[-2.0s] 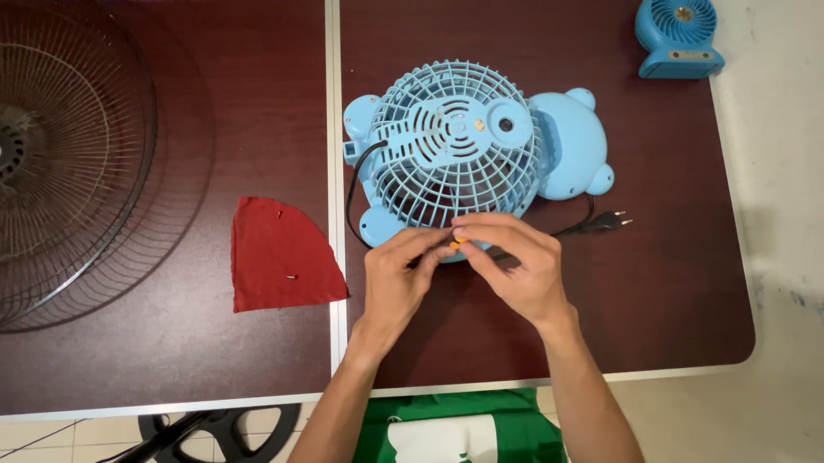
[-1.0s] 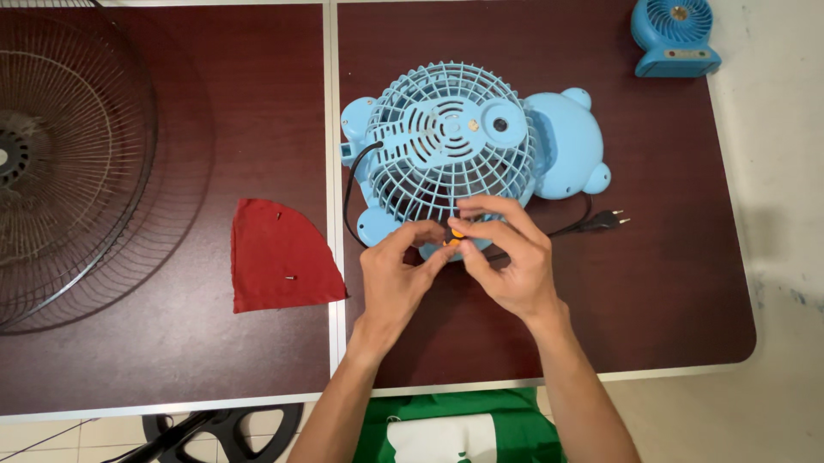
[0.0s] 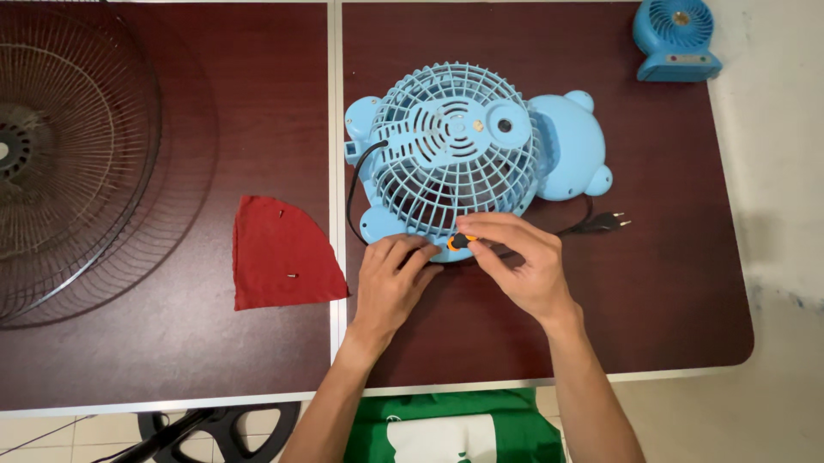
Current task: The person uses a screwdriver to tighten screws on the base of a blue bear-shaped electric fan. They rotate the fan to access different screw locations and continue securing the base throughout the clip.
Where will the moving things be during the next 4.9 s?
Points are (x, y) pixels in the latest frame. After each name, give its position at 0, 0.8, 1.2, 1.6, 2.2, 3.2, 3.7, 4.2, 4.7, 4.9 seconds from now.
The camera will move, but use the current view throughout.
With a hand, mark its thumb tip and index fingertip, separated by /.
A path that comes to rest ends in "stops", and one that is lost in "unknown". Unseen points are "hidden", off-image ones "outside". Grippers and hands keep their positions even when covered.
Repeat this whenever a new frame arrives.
left hand: (437, 267)/(433, 248) (431, 259)/(436, 250) (428, 260)/(436, 249) (429, 261)/(438, 248) (430, 261)/(441, 266) (430, 245)/(438, 256) stops
right hand: (474, 241)/(466, 223) (470, 245)/(469, 232) (457, 244)/(474, 227) (448, 244)/(474, 229) (476, 247)/(472, 229) (474, 239)/(471, 222) (457, 248)/(456, 225) (466, 243)/(468, 223) stops

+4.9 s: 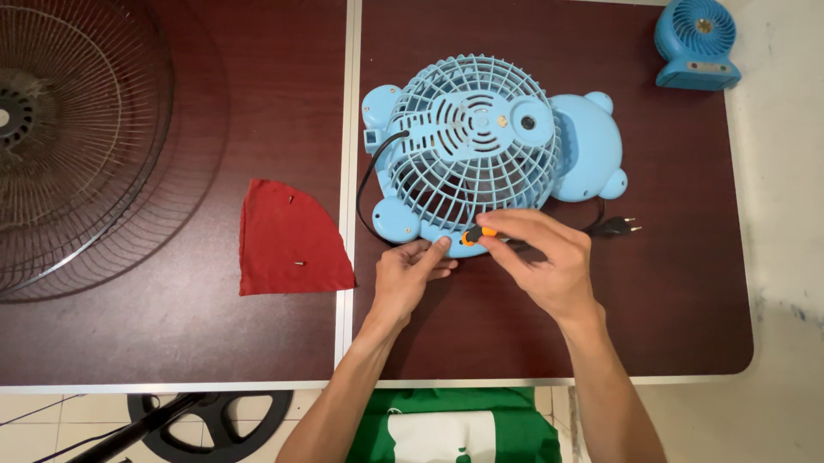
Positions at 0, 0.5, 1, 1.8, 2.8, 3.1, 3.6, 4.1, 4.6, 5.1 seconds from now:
orange and black screwdriver: (475, 234) (472, 236) (472, 232) (475, 236) (450, 224) (434, 225) (441, 232) (508, 244) (568, 261) (584, 261)
small metal screw: (291, 198) (291, 198) (291, 198) (291, 198) (291, 198) (319, 207) (373, 225) (436, 245) (489, 251) (504, 250)
left hand: (444, 239)/(448, 249) (443, 238)/(447, 248) (442, 239)/(446, 248) (443, 239)/(447, 248) (294, 214)/(290, 206) (276, 200)/(268, 190) (277, 195)/(273, 188) (430, 249)/(430, 235) (489, 254)/(490, 237) (507, 253)/(511, 233)
right hand: (483, 239)/(489, 217) (488, 242)/(493, 227) (463, 232)/(493, 224) (468, 236)/(490, 215) (480, 216)/(490, 207) (460, 220)/(471, 207) (470, 227)/(483, 214) (545, 247)/(565, 230) (606, 270)/(625, 254) (617, 271)/(639, 257)

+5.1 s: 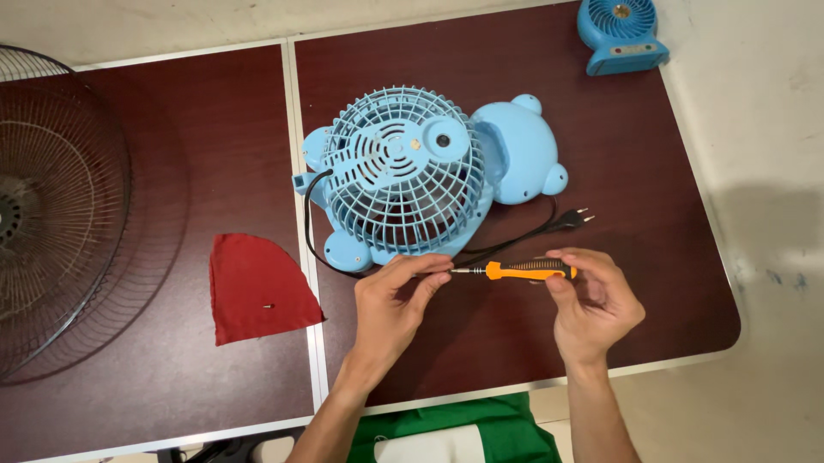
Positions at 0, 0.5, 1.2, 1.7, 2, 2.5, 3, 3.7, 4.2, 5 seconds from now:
blue bear-shaped fan: (416, 172) (416, 172) (416, 172) (416, 172) (418, 172) (398, 172) (379, 173) stops
orange and black screwdriver: (519, 270) (518, 248) (527, 215) (517, 210) (509, 205) (470, 215) (415, 227) stops
left hand: (445, 275)/(444, 256) (470, 257)/(472, 242) (488, 217)/(487, 211) (483, 228)/(480, 216) (472, 252)/(466, 250) (413, 282)/(420, 269) (401, 272)/(401, 266) (396, 252)/(407, 244) stops
right hand: (550, 275)/(568, 257) (537, 250)/(548, 229) (539, 223)/(548, 207) (524, 216)/(535, 197) (509, 206)/(521, 184) (484, 213)/(479, 189) (430, 231)/(420, 215) (409, 232)/(407, 211) (414, 228)/(417, 208) (418, 223)/(416, 205)

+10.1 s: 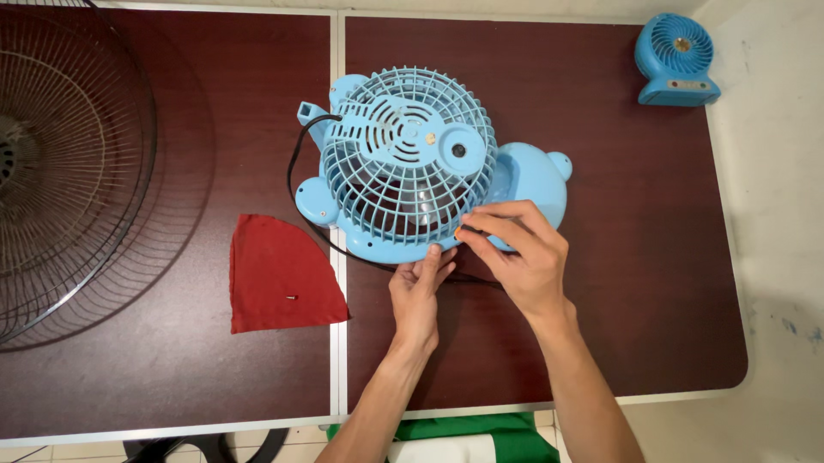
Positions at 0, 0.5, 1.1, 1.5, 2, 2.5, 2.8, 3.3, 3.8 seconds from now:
right hand: (463, 228)/(471, 213) (464, 232)/(477, 213) (457, 230)/(482, 219) (469, 229)/(483, 213) (477, 226)/(475, 207) (465, 227)/(479, 208) (471, 231)/(483, 218) (465, 229)/(483, 209) (470, 223)/(491, 213)

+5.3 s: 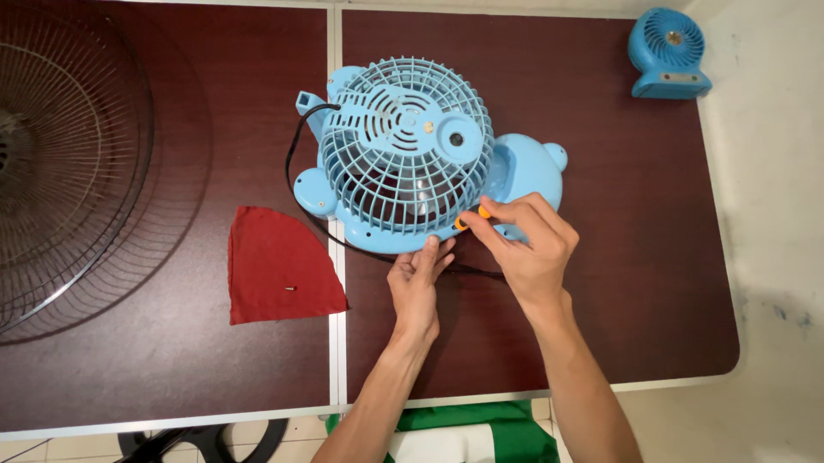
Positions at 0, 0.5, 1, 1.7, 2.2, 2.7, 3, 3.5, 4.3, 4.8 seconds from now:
blue bear-shaped fan: (417, 154) (418, 155) (420, 156) (417, 155) (417, 155) (419, 154) (418, 154) (417, 157) (428, 158) (465, 158)
orange and black screwdriver: (472, 217) (469, 220) (468, 217) (468, 220) (467, 219) (468, 219) (467, 217) (467, 218) (499, 238) (478, 239)
left hand: (432, 239)/(439, 234) (432, 241)/(440, 234) (432, 241)/(440, 235) (432, 239)/(439, 235) (431, 239)/(438, 235) (431, 239)/(438, 234) (430, 240)/(438, 235) (430, 242)/(439, 236) (360, 234)/(348, 234) (425, 254)/(408, 256)
right hand: (466, 212)/(489, 202) (466, 219)/(488, 206) (471, 221)/(483, 195) (473, 221)/(484, 209) (465, 219)/(476, 198) (463, 220)/(484, 204) (464, 216)/(487, 206) (470, 223)/(474, 193) (517, 236)/(528, 208) (486, 247)/(499, 218)

